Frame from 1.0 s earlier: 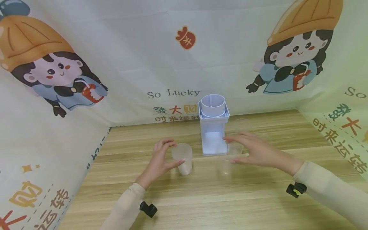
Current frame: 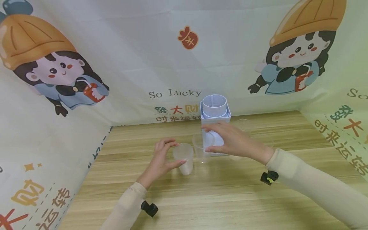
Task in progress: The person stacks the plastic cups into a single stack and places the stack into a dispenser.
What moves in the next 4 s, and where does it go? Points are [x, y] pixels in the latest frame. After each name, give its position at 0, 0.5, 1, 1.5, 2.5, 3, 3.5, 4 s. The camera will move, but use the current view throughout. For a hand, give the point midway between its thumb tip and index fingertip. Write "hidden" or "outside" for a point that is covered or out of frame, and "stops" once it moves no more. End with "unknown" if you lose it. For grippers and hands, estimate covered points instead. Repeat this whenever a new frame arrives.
clear plastic cup: [204, 146] [198, 138] [189, 135] [184, 140] [183, 152] [184, 155] stops
right hand: [198, 137] [195, 129] [186, 127] [178, 132] [177, 145] [179, 147] [179, 146] [186, 145]

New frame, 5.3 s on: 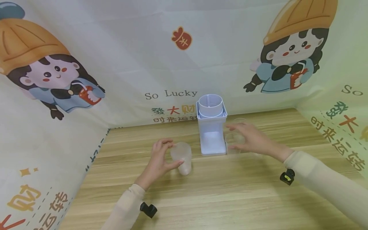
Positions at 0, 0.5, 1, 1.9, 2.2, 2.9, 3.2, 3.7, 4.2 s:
clear plastic cup: [234, 142] [235, 142] [235, 144] [240, 147] [239, 154] [216, 155] [208, 154] [203, 151] [199, 144]
right hand: [221, 135] [224, 134] [225, 135] [230, 138] [230, 144] [208, 147] [200, 146] [196, 143] [193, 136]

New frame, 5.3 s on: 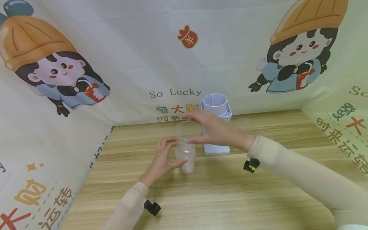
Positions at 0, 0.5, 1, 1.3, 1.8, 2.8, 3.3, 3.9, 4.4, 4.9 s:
clear plastic cup: [187, 135] [184, 142] [185, 148] [185, 152] [185, 153] [185, 154] hidden hidden hidden hidden
right hand: [181, 128] [177, 134] [178, 141] [178, 143] [179, 144] [187, 145] [200, 151] [215, 154] [226, 150] [239, 136]

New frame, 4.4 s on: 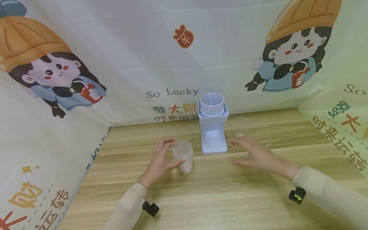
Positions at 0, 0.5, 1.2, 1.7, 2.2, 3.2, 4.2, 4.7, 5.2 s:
clear plastic cup: [260, 142] [260, 142] [260, 142] [260, 142] [255, 144] [240, 148] [214, 152] [206, 148] [201, 144]
right hand: [223, 149] [236, 135] [247, 135] [248, 135] [244, 136] [232, 139] [207, 142] [199, 140] [196, 137]

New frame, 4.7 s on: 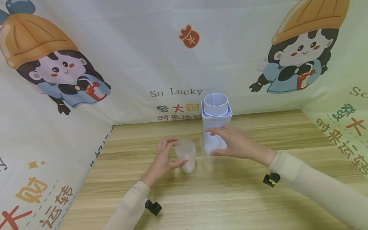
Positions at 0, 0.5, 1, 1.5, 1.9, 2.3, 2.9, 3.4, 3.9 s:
clear plastic cup: [210, 148] [205, 144] [202, 134] [196, 129] [190, 131] [187, 133] [184, 135] [184, 136] [185, 141]
right hand: [203, 140] [199, 137] [196, 127] [190, 123] [183, 124] [180, 125] [177, 128] [178, 129] [178, 134]

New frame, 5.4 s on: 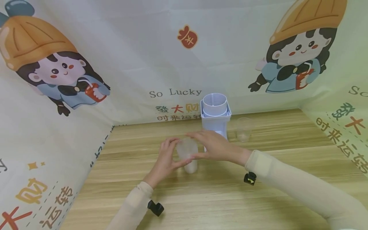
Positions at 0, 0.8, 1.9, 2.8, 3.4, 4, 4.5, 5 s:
clear plastic cup: [244, 130] [244, 130] [244, 130] [244, 129] [246, 132] [250, 138] [250, 146] [245, 152]
right hand: [184, 143] [216, 141] [232, 128] [233, 121] [237, 123] [239, 129] [239, 136] [234, 140]

